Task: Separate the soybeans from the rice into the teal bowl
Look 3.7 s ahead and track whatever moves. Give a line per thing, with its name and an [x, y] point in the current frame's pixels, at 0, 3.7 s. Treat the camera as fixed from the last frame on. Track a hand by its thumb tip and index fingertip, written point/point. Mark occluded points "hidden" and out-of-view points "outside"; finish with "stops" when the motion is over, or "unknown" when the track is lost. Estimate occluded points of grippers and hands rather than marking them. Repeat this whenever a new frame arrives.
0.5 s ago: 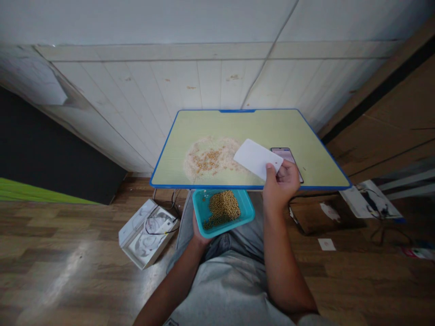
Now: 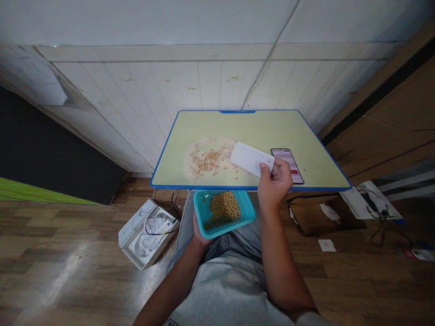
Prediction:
white plastic card: [252, 159] [243, 169]
right hand: [261, 163]/[267, 163] [254, 167]/[258, 166]

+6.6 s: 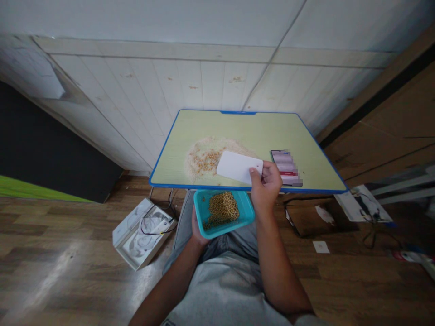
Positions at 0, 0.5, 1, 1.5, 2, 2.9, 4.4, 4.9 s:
white plastic card: [240, 168] [234, 166] [225, 170] [221, 173] [227, 172] [221, 172] [235, 145] [226, 147]
right hand: [250, 167]/[254, 168] [243, 166]/[248, 166] [234, 169]/[237, 169] [231, 170]/[235, 170] [238, 169]/[242, 169] [231, 172]/[235, 171] [244, 140]/[244, 140] [235, 145]/[233, 143]

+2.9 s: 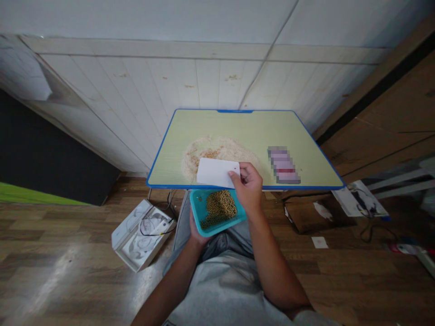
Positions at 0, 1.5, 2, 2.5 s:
white plastic card: [219, 172] [232, 144] [223, 146] [218, 148]
right hand: [228, 171]/[233, 171] [241, 139]/[241, 139] [232, 144]/[231, 142] [228, 147]/[225, 146]

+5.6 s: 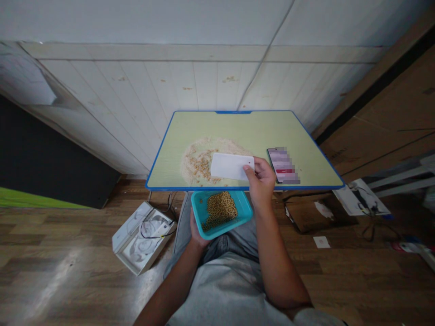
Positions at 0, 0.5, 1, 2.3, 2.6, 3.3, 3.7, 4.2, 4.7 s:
white plastic card: [232, 167] [234, 166] [243, 164] [242, 171] [242, 171] [245, 171] [244, 173] [243, 169] [239, 168]
right hand: [242, 165]/[245, 163] [244, 165]/[246, 162] [253, 163]/[256, 162] [252, 168]/[256, 165] [253, 167]/[256, 165] [255, 168]/[260, 165] [255, 168]/[259, 166] [253, 166]/[257, 165] [250, 166]/[253, 165]

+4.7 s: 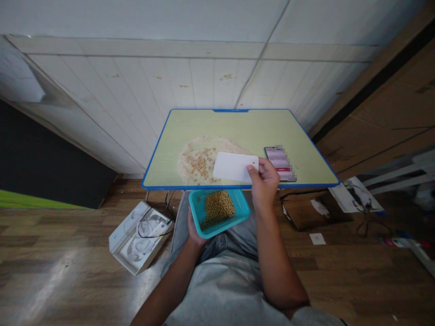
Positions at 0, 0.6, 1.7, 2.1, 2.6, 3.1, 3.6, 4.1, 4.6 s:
white plastic card: [236, 167] [234, 170] [230, 169] [231, 170] [230, 171] [232, 171] [227, 171] [236, 166] [232, 167]
right hand: [247, 164]/[249, 163] [244, 167]/[247, 164] [241, 166]/[243, 164] [241, 166]/[243, 164] [240, 168]/[243, 166] [242, 167]/[245, 165] [238, 168]/[241, 166] [245, 166]/[250, 164] [243, 167]/[249, 166]

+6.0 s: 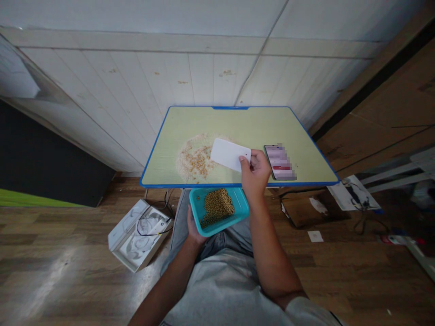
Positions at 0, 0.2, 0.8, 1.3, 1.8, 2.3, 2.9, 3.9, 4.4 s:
white plastic card: [231, 155] [232, 154] [225, 160] [225, 162] [226, 167] [243, 159] [233, 163] [236, 169] [222, 171]
right hand: [241, 156]/[244, 156] [242, 156]/[245, 155] [235, 160]/[237, 159] [234, 162]/[238, 161] [236, 164]/[240, 164] [251, 159]/[258, 160] [244, 162]/[247, 162] [247, 165]/[250, 163] [232, 168]/[235, 167]

